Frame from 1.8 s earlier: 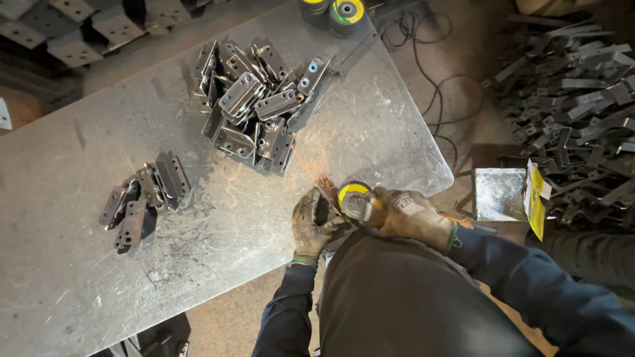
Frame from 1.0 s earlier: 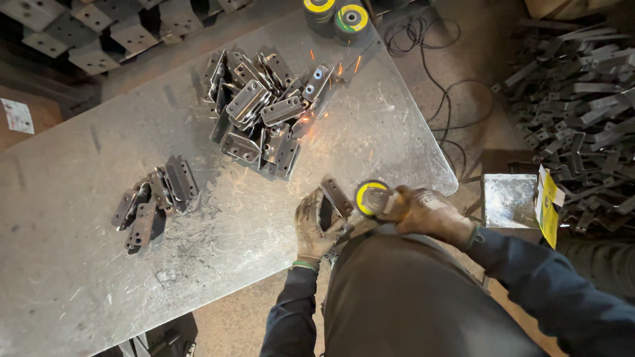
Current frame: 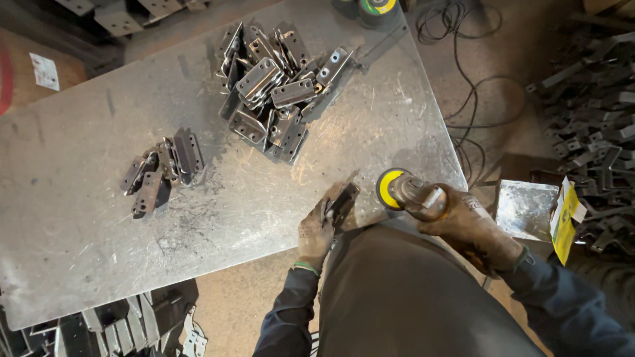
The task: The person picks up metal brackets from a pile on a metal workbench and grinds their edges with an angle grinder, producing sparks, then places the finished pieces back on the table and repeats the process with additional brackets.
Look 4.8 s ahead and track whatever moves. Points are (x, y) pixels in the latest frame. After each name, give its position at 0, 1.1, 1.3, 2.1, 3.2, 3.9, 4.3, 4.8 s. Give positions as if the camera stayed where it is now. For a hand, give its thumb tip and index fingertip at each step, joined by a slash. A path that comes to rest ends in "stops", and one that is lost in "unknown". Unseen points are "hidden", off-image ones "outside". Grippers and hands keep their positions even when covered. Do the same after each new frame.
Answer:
yellow angle grinder: (425, 199) (397, 213) (411, 202) (437, 202) (432, 215) (437, 206) (414, 202) (410, 198)
steel angle bracket with holes: (340, 204) (344, 235) (351, 229) (348, 211) (365, 210) (334, 213) (344, 212) (350, 212)
left hand: (329, 212)/(327, 197) (352, 230)/(355, 220) (351, 234)/(353, 215) (344, 214)/(342, 199) (356, 224)/(354, 199) (323, 214)/(316, 203) (344, 221)/(344, 207) (350, 220)/(353, 207)
right hand: (419, 226)/(418, 195) (393, 243)/(393, 190) (407, 231)/(402, 189) (428, 229)/(431, 194) (427, 243)/(428, 201) (431, 234)/(427, 200) (408, 229)/(408, 182) (403, 227)/(403, 180)

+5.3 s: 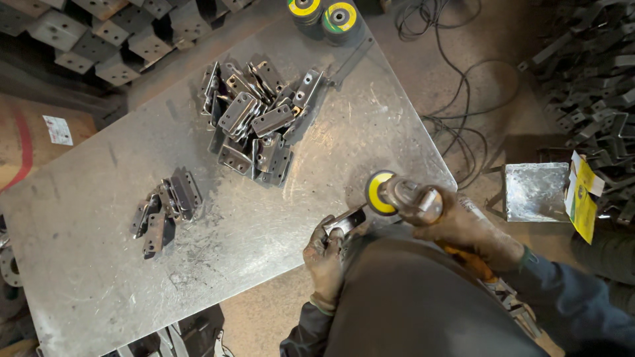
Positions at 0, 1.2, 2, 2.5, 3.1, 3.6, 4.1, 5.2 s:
yellow angle grinder: (421, 204) (435, 210) (422, 218) (421, 213) (424, 218) (442, 207) stops
steel angle bracket with holes: (346, 222) (332, 228) (353, 226) (359, 227) (346, 223) (340, 233) (356, 233) (367, 244)
left hand: (337, 232)/(332, 218) (319, 232)/(313, 223) (349, 227)/(348, 219) (353, 240)/(347, 216) (334, 227)/(330, 216) (321, 226)/(346, 211) (361, 243)/(353, 225) (373, 248)/(364, 228)
right hand: (410, 232)/(408, 191) (428, 238)/(421, 207) (422, 250)/(412, 211) (418, 244)/(407, 207) (417, 248)/(407, 209) (435, 234)/(424, 206) (443, 238)/(425, 201) (445, 243)/(423, 205)

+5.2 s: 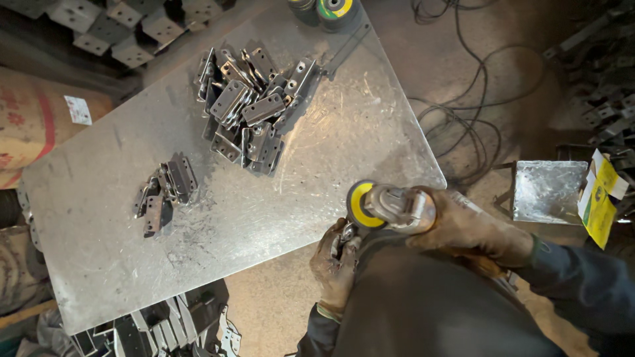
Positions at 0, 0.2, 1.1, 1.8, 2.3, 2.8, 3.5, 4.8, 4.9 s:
yellow angle grinder: (413, 210) (417, 209) (437, 203) (443, 198) (425, 204) (415, 210) (442, 200) (432, 206) (434, 205)
steel angle bracket with holes: (344, 239) (348, 238) (341, 232) (322, 221) (345, 222) (351, 243) (334, 220) (358, 231) (356, 234)
left hand: (349, 243)/(343, 222) (354, 245)/(351, 228) (337, 234)/(329, 222) (314, 209)/(310, 211) (339, 228)/(334, 219) (358, 238)/(350, 223) (329, 226)/(322, 216) (359, 240)/(353, 222) (352, 241)/(347, 225)
right hand: (413, 245)/(399, 203) (413, 243)/(397, 200) (430, 234)/(409, 196) (437, 228)/(426, 202) (415, 237)/(401, 195) (413, 244)/(396, 196) (433, 228)/(426, 199) (425, 239)/(409, 203) (425, 236)/(414, 194)

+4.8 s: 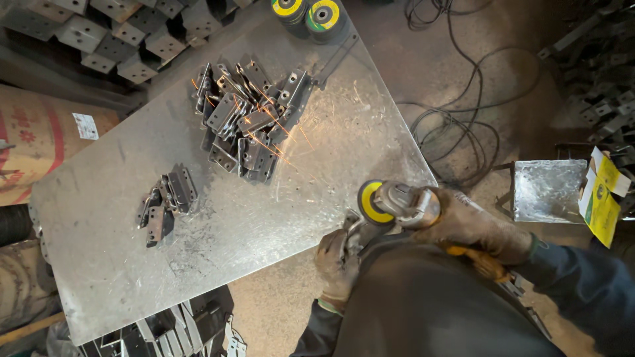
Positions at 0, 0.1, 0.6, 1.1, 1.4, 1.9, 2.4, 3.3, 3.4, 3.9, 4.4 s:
yellow angle grinder: (419, 208) (421, 207) (414, 214) (421, 217) (426, 213) (431, 207) (425, 208) (412, 206) (417, 204) (432, 203) (430, 188)
steel angle bracket with holes: (351, 235) (349, 238) (351, 245) (350, 243) (354, 243) (324, 224) (328, 224) (345, 230) (343, 231) (328, 231) (253, 142)
left hand: (352, 244)/(346, 226) (345, 245)/(341, 230) (345, 246)/(347, 235) (344, 244)/(348, 237) (338, 240)/(346, 239) (325, 226)/(315, 219) (310, 225)/(311, 225) (346, 244)/(340, 233) (342, 247)/(335, 237) (308, 238)/(310, 232) (228, 185)/(238, 178)
right hand: (412, 240)/(398, 206) (412, 238)/(403, 197) (409, 249)/(402, 212) (417, 254)/(395, 206) (421, 242)/(405, 214) (422, 238)/(407, 207) (417, 237)/(407, 213) (411, 240)/(392, 207) (411, 235)/(393, 205) (423, 229)/(413, 204) (425, 216)/(418, 191)

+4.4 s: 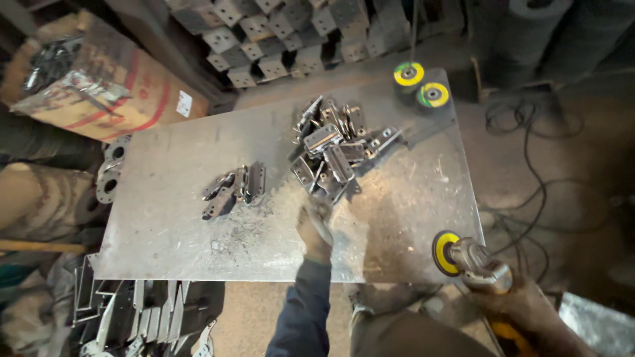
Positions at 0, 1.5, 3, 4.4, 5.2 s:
yellow angle grinder: (486, 274) (392, 223) (372, 226) (382, 232) (389, 241)
left hand: (306, 195)/(316, 193) (426, 274)/(422, 265) (389, 276)/(392, 257) (394, 289)/(392, 261) (352, 289)/(364, 264)
right hand: (474, 298)/(472, 272) (399, 272)/(402, 229) (378, 271)/(396, 232) (369, 251)/(374, 215) (375, 254)/(390, 221)

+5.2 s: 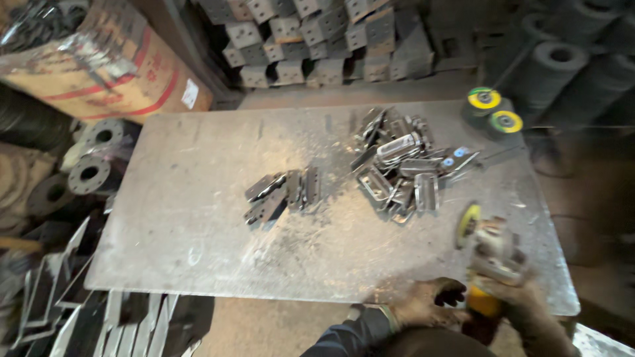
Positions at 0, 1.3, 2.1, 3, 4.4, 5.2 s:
yellow angle grinder: (494, 265) (552, 316) (560, 319) (521, 303) (475, 303) (460, 305)
brownish steel bracket with holes: (266, 207) (374, 265) (405, 294) (395, 310) (418, 304) (417, 303)
left hand: (465, 318)/(462, 289) (378, 275)/(364, 256) (399, 305)/(392, 287) (386, 322)/(378, 308) (412, 312)/(409, 307) (409, 313)/(411, 308)
right hand: (482, 278)/(489, 244) (536, 324)/(542, 288) (539, 331)/(544, 297) (504, 325)/(505, 290) (466, 327)/(481, 287) (457, 328)/(469, 283)

